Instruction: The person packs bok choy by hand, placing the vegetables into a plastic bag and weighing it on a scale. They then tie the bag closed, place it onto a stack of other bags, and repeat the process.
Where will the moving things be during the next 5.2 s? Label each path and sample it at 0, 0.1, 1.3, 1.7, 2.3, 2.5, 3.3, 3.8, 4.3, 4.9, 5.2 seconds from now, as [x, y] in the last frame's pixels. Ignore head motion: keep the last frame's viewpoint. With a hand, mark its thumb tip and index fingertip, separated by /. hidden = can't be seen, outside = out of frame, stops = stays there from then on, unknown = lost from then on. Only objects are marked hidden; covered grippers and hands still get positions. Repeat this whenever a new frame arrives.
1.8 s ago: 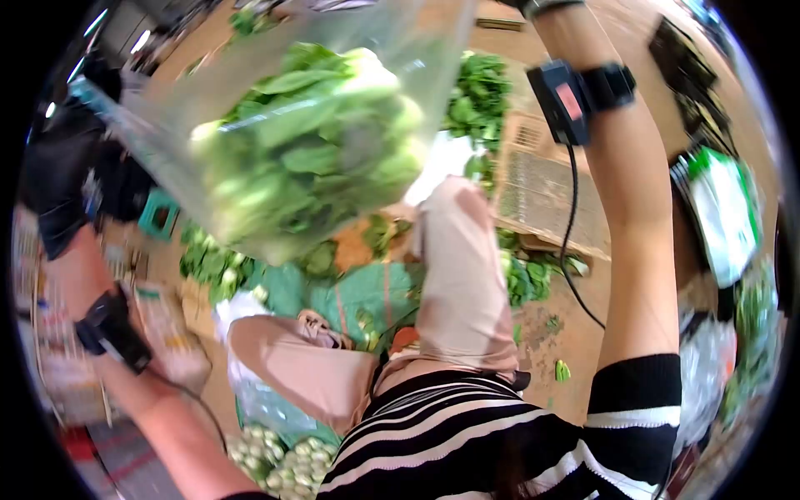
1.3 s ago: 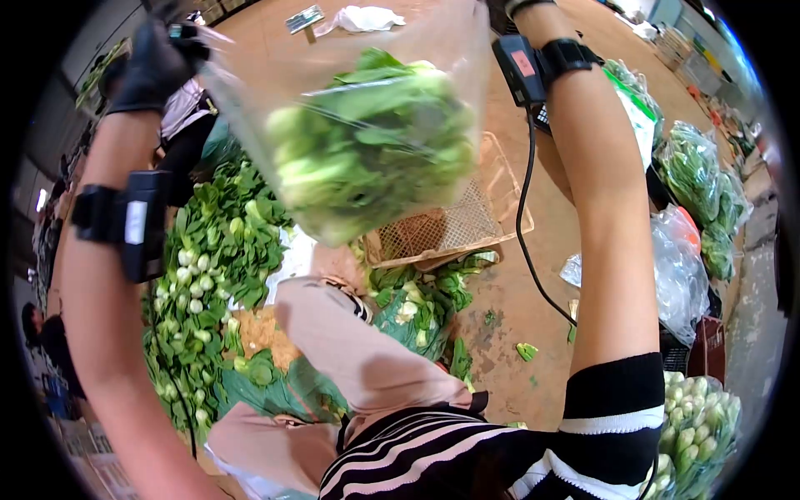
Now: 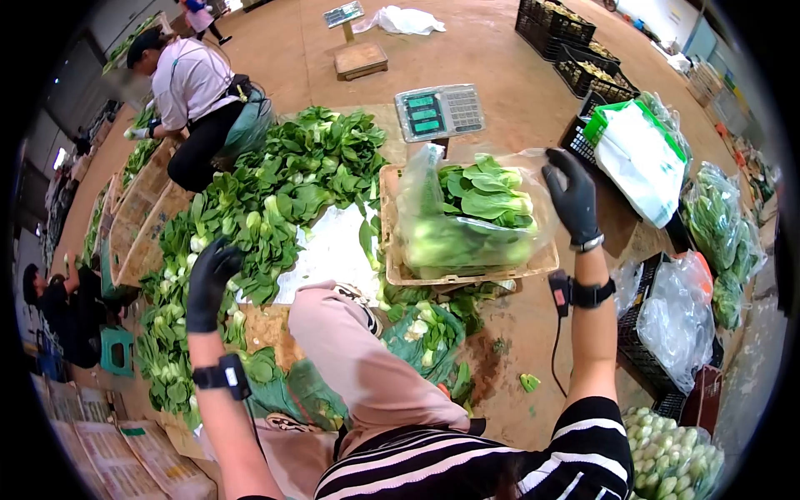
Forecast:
bunch of bok choy: hidden hidden [269, 254] [259, 251] [259, 267] [243, 262] [227, 296] [457, 275] [480, 196] [454, 215] [456, 220]
left hand: [215, 251]/[224, 235] [189, 318]/[196, 311] [246, 347]/[231, 348] [237, 242]/[236, 229] [239, 261]/[242, 253] [222, 262]/[230, 258] [205, 344]/[210, 322] [421, 266]/[432, 251] [451, 201]/[469, 191] [447, 227]/[457, 230] [458, 233]/[469, 237]
right hand: [546, 166]/[553, 148] [486, 193]/[485, 174] [270, 228]/[280, 219] [262, 239]/[268, 226] [262, 252]/[267, 239] [243, 241]/[247, 230] [232, 244]/[221, 212] [493, 234]/[485, 219] [460, 166]/[471, 168] [449, 206]/[428, 178] [441, 209]/[432, 174]

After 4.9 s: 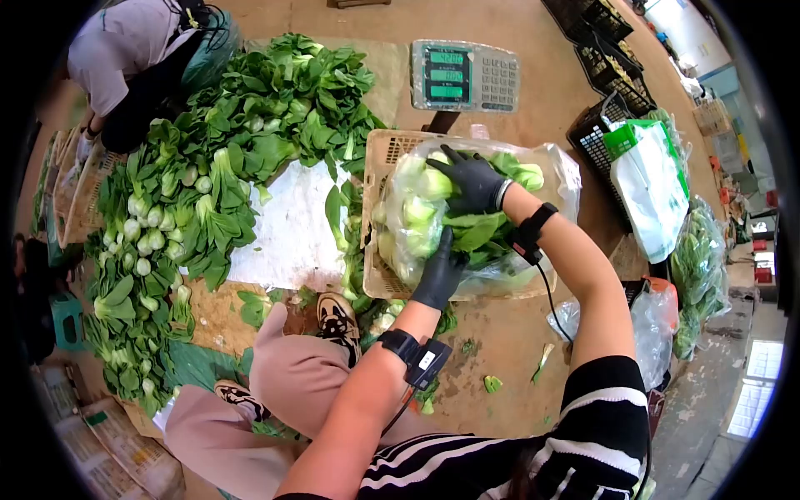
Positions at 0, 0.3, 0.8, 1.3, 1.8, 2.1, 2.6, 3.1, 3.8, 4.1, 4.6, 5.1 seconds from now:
clear plastic bag of bok choy: [469, 219] [469, 219] [469, 219] [469, 219] [459, 263] [469, 265] [474, 222] [452, 206] [500, 222] [474, 189] [468, 212] [468, 212]
bunch of bok choy: [456, 212] [455, 217] [465, 223] [468, 230] hidden hidden hidden hidden hidden hidden hidden hidden
bok choy head: [212, 227] [212, 227] [212, 227] [212, 227] [212, 227] [212, 227] [212, 227] [219, 209] [523, 210] [508, 207] [520, 266] [520, 266]
left hand: [445, 227]/[454, 228] [455, 233]/[464, 236] [441, 253]/[436, 281] [431, 230]/[412, 192] [380, 219]/[388, 210] [425, 260]/[418, 246] [175, 175]/[181, 181] [217, 204]/[197, 201] [545, 220]/[556, 174] [518, 243]/[532, 207] [286, 243]/[274, 201] [243, 324]/[237, 296]
right hand: [453, 201]/[432, 159] [440, 201]/[437, 154] [489, 250]/[489, 211] [460, 272]/[457, 250] [449, 250]/[448, 219] [453, 265]/[455, 241] [499, 239]/[505, 223] [531, 227]/[570, 201] [614, 200]/[603, 199] [603, 191]/[593, 185] [513, 344]/[515, 333] [527, 361]/[529, 348]

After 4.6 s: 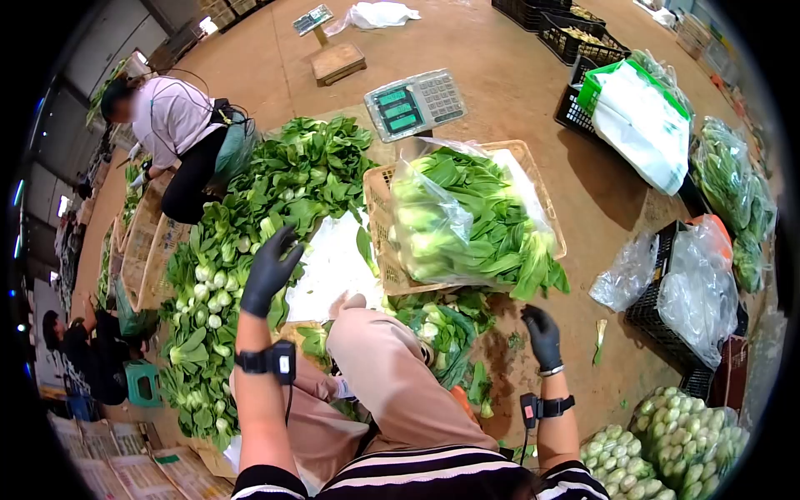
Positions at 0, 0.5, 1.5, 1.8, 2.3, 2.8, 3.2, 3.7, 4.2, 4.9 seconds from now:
bok choy head: [519, 244] [519, 244] [519, 244] [497, 210] [494, 217] [493, 229] [493, 229] hidden hidden hidden
large leafy bok choy head: [269, 235] [269, 235] [269, 235] [269, 235] [269, 235] [269, 235] [269, 235] [269, 235] [269, 228] [490, 163]
left hand: [302, 243]/[294, 223] [286, 313]/[283, 296] [545, 308]/[552, 299] [513, 218]/[519, 195] [491, 236]/[498, 211] [419, 247]/[417, 217] [325, 279]/[318, 258] [296, 294]/[296, 295] [277, 232]/[264, 239] [490, 177]/[483, 161]
right hand: [527, 315]/[529, 305] [532, 320]/[532, 308] [562, 155]/[551, 161] [557, 153]/[551, 157] [547, 141]/[538, 142] [529, 171]/[548, 153] [532, 179]/[551, 159] [537, 191]/[546, 163] [534, 168]/[547, 138] [541, 159]/[564, 130]

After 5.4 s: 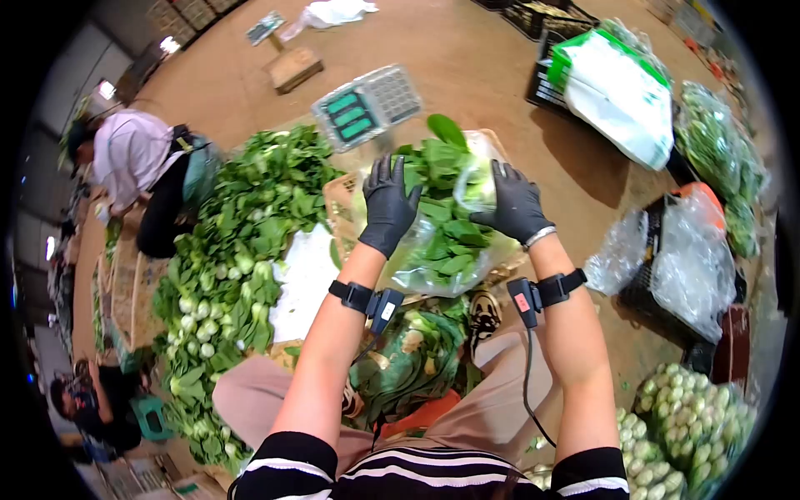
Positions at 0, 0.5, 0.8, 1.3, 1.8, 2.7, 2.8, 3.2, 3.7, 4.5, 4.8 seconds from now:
clear plastic bag of bok choy: [440, 222] [434, 215] [435, 216] [441, 249] [443, 239] stops
large leafy bok choy head: [448, 162] [448, 162] [454, 167] [449, 191] [500, 151] [617, 189] [576, 188] [570, 161] [546, 160] [244, 307] [254, 290]
small bok choy head: hidden hidden hidden [285, 393] [285, 393] [265, 345] [261, 319] [398, 187] [461, 153] [441, 165] [441, 165]
left hand: [414, 184]/[398, 154] [430, 220]/[397, 209] [392, 223]/[383, 235] [387, 261]/[389, 260] [242, 314]/[243, 292] [265, 346]/[264, 340] [259, 331]/[256, 320] [378, 206]/[376, 176] [469, 181]/[464, 163] [224, 317]/[235, 303] [263, 310]/[260, 303]
right hand: [477, 213]/[498, 160] [478, 179]/[476, 175] [495, 158]/[494, 167] [461, 202]/[452, 192] [508, 176]/[513, 150] [594, 210]/[594, 195] [549, 185]/[551, 180] [517, 158]/[535, 144] [515, 163]/[520, 141] [350, 305]/[338, 276] [485, 152]/[520, 116]

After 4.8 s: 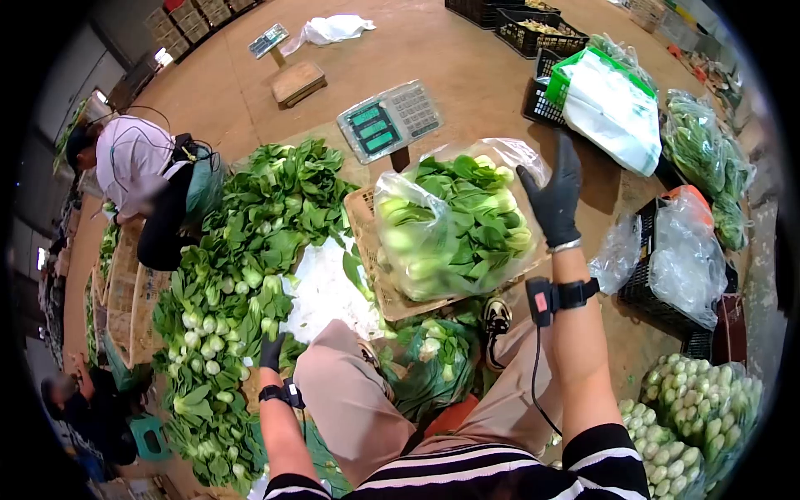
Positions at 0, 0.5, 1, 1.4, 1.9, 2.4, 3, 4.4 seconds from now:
clear plastic bag of bok choy: [456, 222] [465, 244] [464, 226] [464, 245] [460, 235] [467, 232] [468, 233] [449, 227]
left hand: [282, 326]/[277, 320] [448, 209]/[452, 218] [427, 160]/[441, 158] [475, 210]/[464, 210] [476, 213]/[469, 217] [440, 202]/[442, 198] [422, 185]/[420, 185] [462, 220]/[462, 218]
right hand: [525, 169]/[556, 139] [514, 194]/[508, 198] [509, 174]/[496, 167] [465, 226]/[461, 196] [464, 221]/[462, 209] [466, 217]/[464, 228] [484, 271]/[487, 266] [484, 220]/[469, 207]

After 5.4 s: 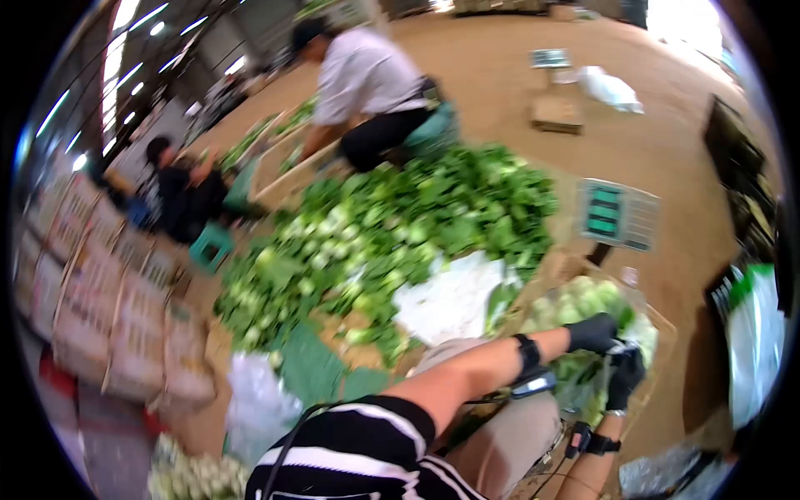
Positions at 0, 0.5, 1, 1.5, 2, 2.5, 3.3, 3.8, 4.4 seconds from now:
clear plastic bag of bok choy: [588, 340] [600, 345] [606, 353] [621, 338] [614, 330] [642, 343] hidden hidden hidden
left hand: [624, 348]/[615, 341] [654, 330]/[654, 328] [653, 318]/[652, 315] [642, 297]/[645, 294] [620, 305]/[623, 304] [626, 311]/[629, 307] unknown
right hand: [628, 351]/[628, 345] [631, 370]/[628, 363] [623, 389]/[617, 395] [601, 374]/[603, 374] [632, 324]/[636, 320] [624, 311]/[625, 313] unknown

